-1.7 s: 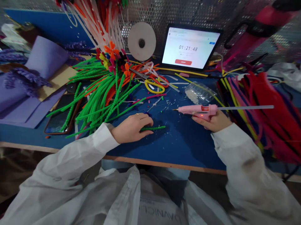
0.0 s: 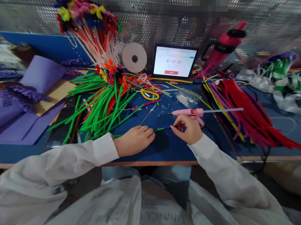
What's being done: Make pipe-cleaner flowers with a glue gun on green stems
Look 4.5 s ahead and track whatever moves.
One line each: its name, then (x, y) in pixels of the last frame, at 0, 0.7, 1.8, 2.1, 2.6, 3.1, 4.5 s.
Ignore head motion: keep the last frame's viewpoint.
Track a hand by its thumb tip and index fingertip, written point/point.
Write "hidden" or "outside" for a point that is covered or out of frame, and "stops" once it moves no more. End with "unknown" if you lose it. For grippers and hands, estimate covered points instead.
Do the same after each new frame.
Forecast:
dark blue pipe-cleaner petal: (170, 128) (166, 130) (166, 130) (166, 130) (166, 130) (166, 130) (161, 130)
left hand: (151, 139)/(155, 136) (151, 142)/(155, 139) (151, 141)/(156, 139) (152, 141)/(156, 138) (152, 142)/(156, 138) (152, 142)/(156, 139) (153, 140)/(162, 132)
right hand: (171, 127)/(175, 126) (164, 129)/(164, 129) (165, 130)/(165, 130) (165, 129)/(165, 130) (165, 129)/(165, 130) (165, 129)/(164, 130) (164, 130)/(165, 127)

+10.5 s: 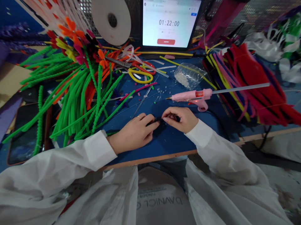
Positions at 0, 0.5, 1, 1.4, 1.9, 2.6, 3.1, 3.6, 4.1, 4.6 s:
green pipe-cleaner stem: (136, 128) (137, 127) (137, 128) (136, 128) (136, 128) (145, 128) (147, 124) (145, 118) stops
dark blue pipe-cleaner petal: (159, 119) (159, 119) (160, 119) (160, 119) (159, 120) (159, 121) (164, 117) (160, 110) (157, 110) (159, 114)
left hand: (152, 131)/(160, 124) (153, 132)/(163, 124) (153, 132)/(163, 123) (153, 131)/(162, 122) (152, 131)/(160, 124) (149, 130)/(157, 120) (145, 125)/(153, 119) (141, 121)/(150, 115) (143, 122)/(146, 116) (143, 122)/(146, 119)
right hand: (164, 119)/(163, 119) (165, 119)/(164, 119) (165, 119)/(163, 119) (165, 119)/(163, 119) (164, 119)/(163, 119) (164, 121)/(162, 119) (165, 115)/(161, 112) (175, 108)/(169, 107) (199, 112)/(202, 118) (190, 109)/(195, 97)

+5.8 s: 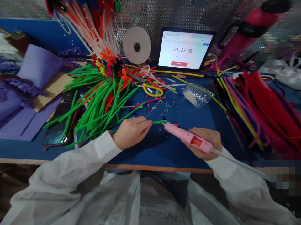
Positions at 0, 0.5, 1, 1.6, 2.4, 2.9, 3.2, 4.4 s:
pink glue gun: (190, 138) (190, 138) (192, 137) (194, 137) (197, 135) (199, 135) (197, 136) (198, 115)
green pipe-cleaner stem: (152, 122) (152, 123) (152, 122) (152, 122) (151, 121) (151, 121) (151, 121) (154, 131)
dark blue pipe-cleaner petal: (164, 119) (164, 118) (163, 117) (163, 117) (163, 116) (163, 116) (163, 116) (169, 131)
left hand: (149, 126)/(153, 123) (150, 126)/(152, 124) (149, 126)/(152, 124) (148, 126)/(152, 123) (148, 125)/(151, 123) (147, 124)/(151, 122) (147, 125)/(151, 122) (149, 134)/(157, 130)
right hand: (183, 140)/(188, 138) (184, 140)/(190, 139) (185, 139)/(191, 139) (186, 139)/(193, 138) (189, 138)/(195, 137) (189, 137)/(196, 136) (188, 138)/(195, 137) (191, 122)/(199, 118)

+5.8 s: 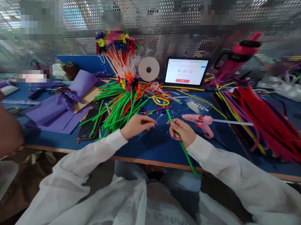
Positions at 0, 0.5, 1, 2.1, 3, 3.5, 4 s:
green pipe-cleaner stem: (181, 142) (176, 142) (178, 138) (162, 125) (163, 125) (167, 127) (167, 127)
dark blue pipe-cleaner petal: (167, 109) (163, 110) (162, 107) (158, 110) (159, 112) (160, 114) (161, 114)
dark blue pipe-cleaner petal: hidden (141, 112) (142, 101) (154, 115) (155, 117) (157, 120) (158, 120)
left hand: (154, 123)/(156, 121) (142, 110)/(142, 110) (140, 103)/(142, 102) (151, 121)/(153, 118) (152, 123)/(155, 119) (153, 124)/(156, 121) (155, 127)/(156, 120)
right hand: (169, 122)/(168, 123) (165, 121)/(165, 124) (166, 117)/(164, 119) (161, 125)/(160, 127) (161, 126)/(158, 119) (157, 125)/(161, 123) (159, 124)/(162, 124)

